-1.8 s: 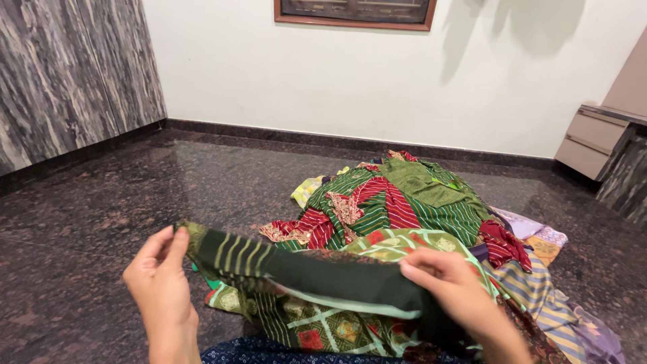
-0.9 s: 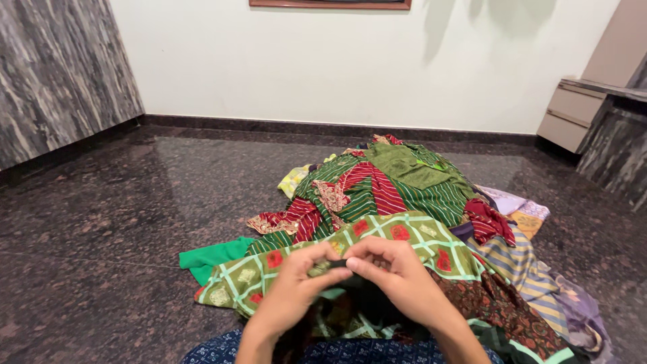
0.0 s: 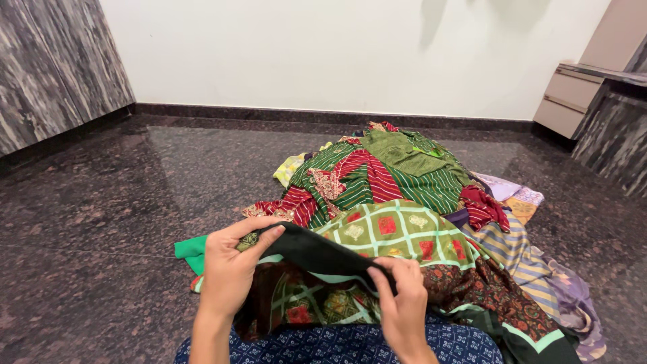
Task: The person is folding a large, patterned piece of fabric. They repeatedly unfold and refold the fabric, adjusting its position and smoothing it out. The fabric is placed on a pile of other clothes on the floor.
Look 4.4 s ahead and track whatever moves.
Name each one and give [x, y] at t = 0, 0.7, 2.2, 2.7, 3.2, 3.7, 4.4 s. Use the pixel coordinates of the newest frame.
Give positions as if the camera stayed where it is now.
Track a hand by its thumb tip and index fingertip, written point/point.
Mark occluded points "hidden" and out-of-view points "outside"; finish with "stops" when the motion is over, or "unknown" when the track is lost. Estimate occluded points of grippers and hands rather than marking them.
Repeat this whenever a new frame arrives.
green checked sari with brown floral and dark border: [369, 278] [343, 276] [356, 298] [359, 292] [357, 290] [342, 290] [341, 288]
left hand: [280, 232]/[282, 222] [125, 204]/[118, 195] [264, 241]/[267, 227] [246, 231]/[247, 218] [225, 221]/[226, 210] [190, 231]/[189, 222] [186, 232]/[185, 221]
right hand: [373, 271]/[377, 265] [492, 247]/[481, 247] [343, 254]/[343, 237] [371, 225]/[374, 221] [353, 260]/[355, 252] [398, 237]/[400, 231] [397, 238]/[398, 223]

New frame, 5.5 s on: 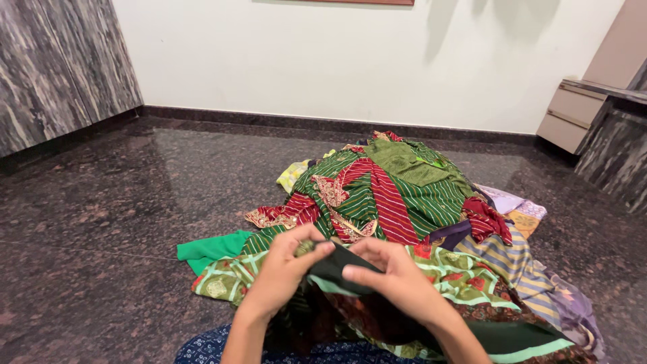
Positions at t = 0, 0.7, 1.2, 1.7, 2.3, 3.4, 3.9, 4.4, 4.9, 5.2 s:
green checked sari with brown floral and dark border: [369, 303] [366, 278] [381, 300] [373, 304] [368, 302] [360, 301] [369, 303] [368, 304] [364, 295] [371, 291]
left hand: [330, 248]/[324, 252] [170, 214]/[170, 219] [247, 226]/[245, 225] [235, 228]/[234, 227] [223, 228]/[221, 229] [210, 244]/[209, 239] [217, 242]/[216, 218] [342, 284]/[338, 283] [209, 228]/[211, 231] [223, 235]/[227, 237]
right hand: [346, 273]/[346, 267] [513, 215]/[522, 188] [362, 293]/[369, 270] [371, 292]/[375, 281] [351, 309]/[355, 301] [406, 280]/[408, 273] [375, 271]/[373, 270] [355, 292]/[350, 289] [442, 292]/[445, 278] [593, 262]/[575, 255]

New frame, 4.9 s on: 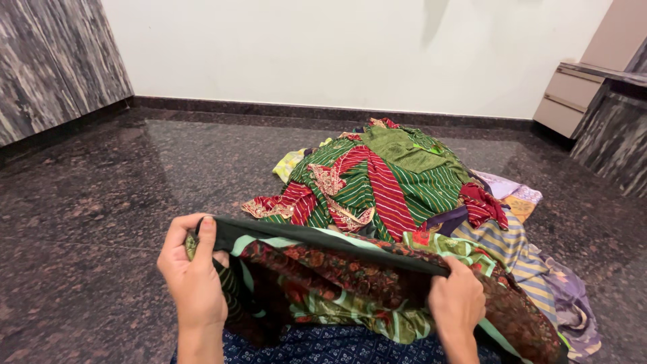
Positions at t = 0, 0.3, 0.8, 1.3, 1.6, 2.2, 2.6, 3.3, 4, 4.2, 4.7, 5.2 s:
green checked sari with brown floral and dark border: [364, 283] [371, 279] [368, 303] [377, 301] [366, 296] [357, 242] [361, 171] [376, 215] [419, 281] [412, 277] [402, 277] [396, 279]
left hand: [207, 219]/[209, 222] [221, 226]/[225, 227] [249, 242]/[251, 241] [285, 259]/[288, 258] [203, 225]/[207, 221] [210, 168]/[211, 165] [123, 35]/[121, 35] [251, 159]/[254, 155] [307, 229]/[304, 222] [280, 221]/[277, 215] [239, 222]/[238, 220] [237, 226]/[235, 223]
right hand: [441, 279]/[444, 266] [593, 249]/[575, 242] [413, 232]/[409, 219] [300, 299]/[297, 285] [369, 289]/[370, 280] [498, 171]/[498, 164] [529, 45]/[525, 27] [484, 237]/[495, 236] [357, 277]/[375, 254] [432, 275]/[438, 255] [392, 276]/[397, 268] [354, 277]/[367, 269]

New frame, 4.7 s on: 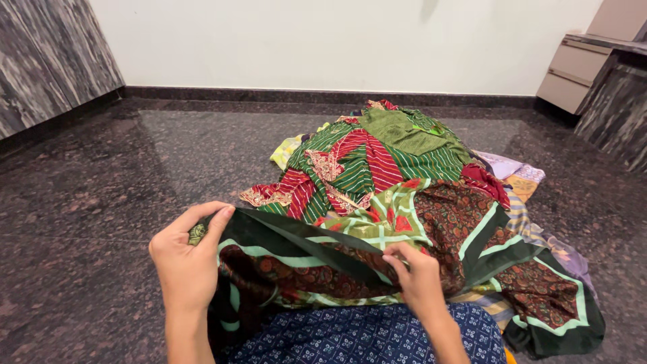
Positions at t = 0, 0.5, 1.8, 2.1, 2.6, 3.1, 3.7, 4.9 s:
green checked sari with brown floral and dark border: [394, 258] [388, 260] [384, 271] [382, 269] [376, 271] [376, 264] [382, 269] [376, 291]
left hand: [227, 208]/[226, 207] [224, 212]/[223, 210] [206, 222]/[205, 217] [200, 226]/[199, 219] [199, 226]/[197, 220] [196, 225]/[195, 218] [331, 255]/[333, 257] [276, 236]/[280, 224]
right hand: [386, 257]/[390, 250] [348, 260]/[360, 252] [402, 255]/[403, 247] [409, 255]/[409, 250] [412, 254]/[416, 253] [403, 278]/[396, 280] [343, 275]/[343, 256] [441, 239]/[440, 227]

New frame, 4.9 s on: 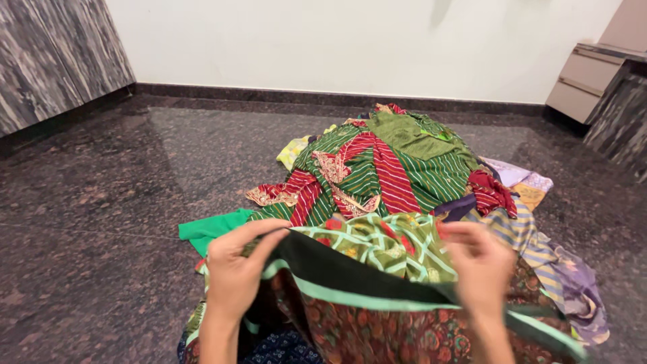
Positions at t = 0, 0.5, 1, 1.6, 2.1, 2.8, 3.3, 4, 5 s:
green checked sari with brown floral and dark border: [379, 293] [391, 295] [354, 270] [369, 282] [378, 286] [379, 289] [372, 290] [365, 282] [354, 277]
left hand: [280, 235]/[284, 223] [300, 252]/[305, 243] [178, 212]/[173, 204] [199, 217]/[194, 211] [189, 216]/[183, 211] [185, 217]/[181, 211] [187, 214]/[182, 208] [180, 212]/[175, 207] [196, 224]/[193, 214]
right hand: [446, 242]/[445, 230] [324, 300]/[322, 274] [514, 208]/[518, 198] [393, 341]/[383, 325] [309, 303]/[316, 281] [302, 293]/[310, 268] [327, 274]/[323, 264] [331, 285]/[332, 277] [400, 244]/[406, 237]

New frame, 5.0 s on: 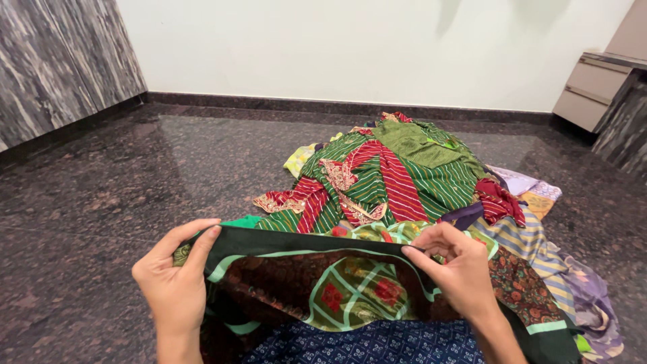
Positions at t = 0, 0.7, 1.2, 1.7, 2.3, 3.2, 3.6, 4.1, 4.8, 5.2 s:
green checked sari with brown floral and dark border: [364, 283] [367, 279] [374, 286] [349, 265] [384, 274] [380, 279] [375, 281] [371, 281] [362, 278] [361, 273]
left hand: [214, 229]/[211, 219] [297, 242]/[305, 222] [264, 204]/[263, 210] [130, 210]/[128, 223] [257, 213]/[254, 208] [243, 223]/[239, 220] [239, 218]/[234, 215] [219, 216]/[216, 214] [217, 227]/[214, 222] [214, 228]/[212, 222]
right hand: [409, 252]/[415, 245] [357, 250]/[357, 256] [379, 324]/[375, 308] [538, 189]/[543, 175] [402, 289]/[398, 281] [356, 274]/[359, 261] [378, 290]/[378, 280] [372, 296]/[374, 288] [420, 263]/[421, 259] [423, 256]/[427, 252]

